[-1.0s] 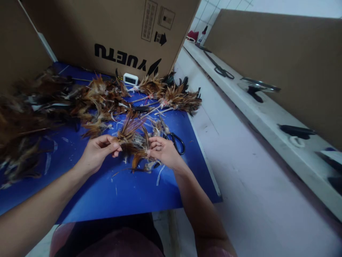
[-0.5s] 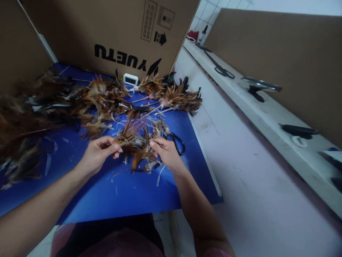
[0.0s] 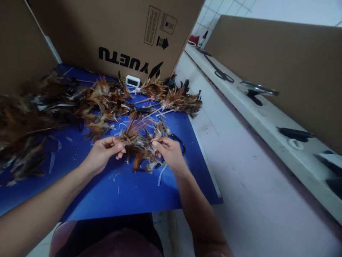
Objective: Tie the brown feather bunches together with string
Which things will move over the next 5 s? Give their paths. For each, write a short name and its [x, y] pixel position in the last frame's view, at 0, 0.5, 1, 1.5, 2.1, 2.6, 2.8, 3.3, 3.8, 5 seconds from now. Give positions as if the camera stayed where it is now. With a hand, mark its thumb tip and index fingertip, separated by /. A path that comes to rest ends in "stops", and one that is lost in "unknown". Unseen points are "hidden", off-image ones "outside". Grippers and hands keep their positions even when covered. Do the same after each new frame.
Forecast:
left hand: [126, 146]/[123, 149] [126, 147]/[123, 150] [127, 147]/[123, 150] [130, 152]/[127, 156] [130, 152]/[127, 155] [129, 151]/[127, 152] [129, 149]/[127, 149] [130, 150]/[128, 151] [131, 151]/[129, 152] [129, 148]/[126, 153]
right hand: [152, 142]/[152, 143] [153, 139]/[150, 138] [143, 147]/[142, 145] [141, 155]/[131, 159] [137, 160]/[128, 162] [134, 156]/[130, 153] [130, 157]/[132, 149] [133, 153]/[131, 153] [135, 152]/[133, 152] [134, 152]/[131, 151]

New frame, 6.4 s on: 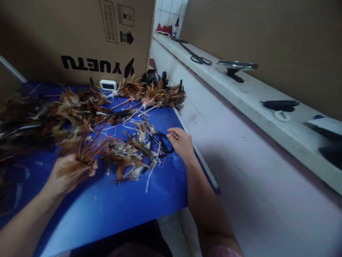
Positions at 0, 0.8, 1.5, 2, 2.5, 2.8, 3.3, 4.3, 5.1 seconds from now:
brown feather bunch: [85, 156] [85, 147] [81, 144] [82, 143] [83, 143] [83, 142] [84, 143] [80, 141] [99, 145]
short pink string: hidden hidden hidden hidden hidden [145, 116] [150, 103] [122, 132] [109, 149]
left hand: [93, 165]/[90, 164] [92, 161]/[91, 160] [86, 158]/[87, 158] [88, 156]/[88, 157] [90, 157]/[88, 161] [89, 156]/[87, 160] [91, 155]/[89, 160] [89, 154]/[89, 159] [96, 157]/[95, 165]
right hand: [169, 136]/[166, 132] [173, 142]/[168, 138] [147, 122]/[144, 123] [146, 120]/[145, 122] [152, 116]/[152, 115] [147, 124]/[146, 124] [150, 109]/[152, 108] [127, 131]/[127, 134] [108, 152]/[107, 154]

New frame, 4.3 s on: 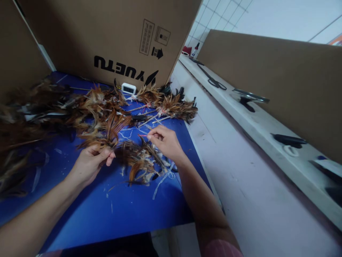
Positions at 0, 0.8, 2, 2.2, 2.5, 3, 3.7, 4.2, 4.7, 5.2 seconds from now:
brown feather bunch: [108, 138] [123, 144] [125, 145] [124, 145] [125, 145] [124, 157] [122, 152] [126, 153] [123, 141] [125, 143]
short pink string: [144, 136] [130, 150] hidden hidden [120, 158] [116, 154] [116, 157] [113, 153] [112, 149] [116, 152]
left hand: [115, 152]/[111, 156] [121, 155]/[115, 163] [121, 156]/[117, 160] [120, 154]/[116, 158] [118, 152]/[116, 156] [117, 160]/[120, 163] [116, 157]/[118, 161] [114, 152]/[113, 154] [109, 150]/[111, 152] [113, 155]/[117, 154]
right hand: [150, 136]/[148, 138] [129, 152]/[128, 154] [128, 153]/[128, 157] [128, 153]/[129, 155] [127, 161]/[128, 164] [119, 149]/[118, 153] [118, 162]/[119, 164] [115, 152]/[118, 149] [114, 150]/[120, 159] [117, 150]/[129, 160]

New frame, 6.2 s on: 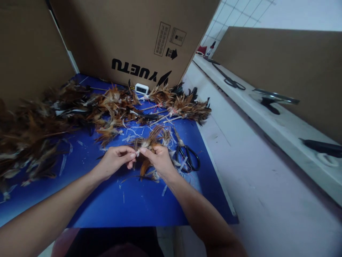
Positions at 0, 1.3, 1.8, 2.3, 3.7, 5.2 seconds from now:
brown feather bunch: [149, 143] [152, 149] [153, 150] [150, 148] [146, 156] [144, 157]
short pink string: [137, 152] [138, 157] [138, 157] [140, 155] [141, 160] [139, 161]
left hand: [137, 154]/[136, 158] [135, 155]/[136, 158] [135, 155]/[136, 156] [136, 156]/[138, 158] [142, 163]/[139, 162] [143, 166]/[140, 166]
right hand: [141, 149]/[144, 155] [137, 158]/[142, 161] [139, 156]/[139, 159] [138, 154]/[142, 157] [147, 160]/[142, 158] [143, 161]/[140, 160]

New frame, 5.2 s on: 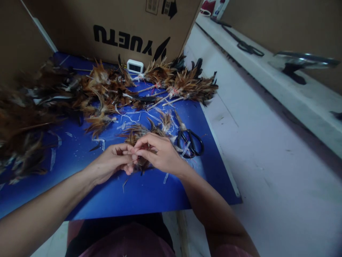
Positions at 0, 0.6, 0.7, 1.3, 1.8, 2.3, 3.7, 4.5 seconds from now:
short pink string: [134, 151] [133, 151] [134, 150] [138, 155] [133, 146] [130, 146] [130, 149] [131, 144]
left hand: [139, 156]/[137, 155] [139, 157]/[137, 158] [138, 155]/[135, 156] [135, 152]/[132, 152] [135, 152]/[131, 152] [134, 152]/[131, 151] [136, 153]/[128, 153] [132, 149]/[126, 146]
right hand: [137, 151]/[134, 150] [136, 149]/[134, 150] [139, 145]/[137, 146] [150, 148]/[145, 151] [149, 151]/[143, 164] [138, 152]/[135, 155] [138, 154]/[134, 156] [136, 150]/[134, 151]

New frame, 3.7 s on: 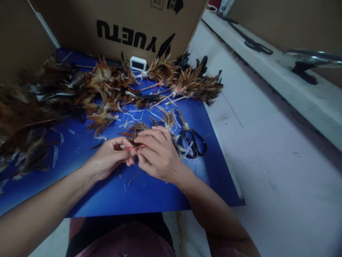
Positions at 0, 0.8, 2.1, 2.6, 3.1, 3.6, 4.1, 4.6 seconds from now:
left hand: [138, 152]/[131, 152] [135, 148]/[128, 145] [133, 146]/[126, 143] [133, 146]/[127, 143] [133, 146]/[125, 141] [135, 148]/[127, 143] [133, 146]/[124, 141] [135, 148]/[126, 144]
right hand: [141, 153]/[137, 155] [139, 149]/[137, 149] [134, 147]/[136, 147] [133, 147]/[136, 149] [134, 147]/[132, 147] [137, 149]/[137, 153] [134, 147]/[134, 149] [136, 147]/[136, 151]

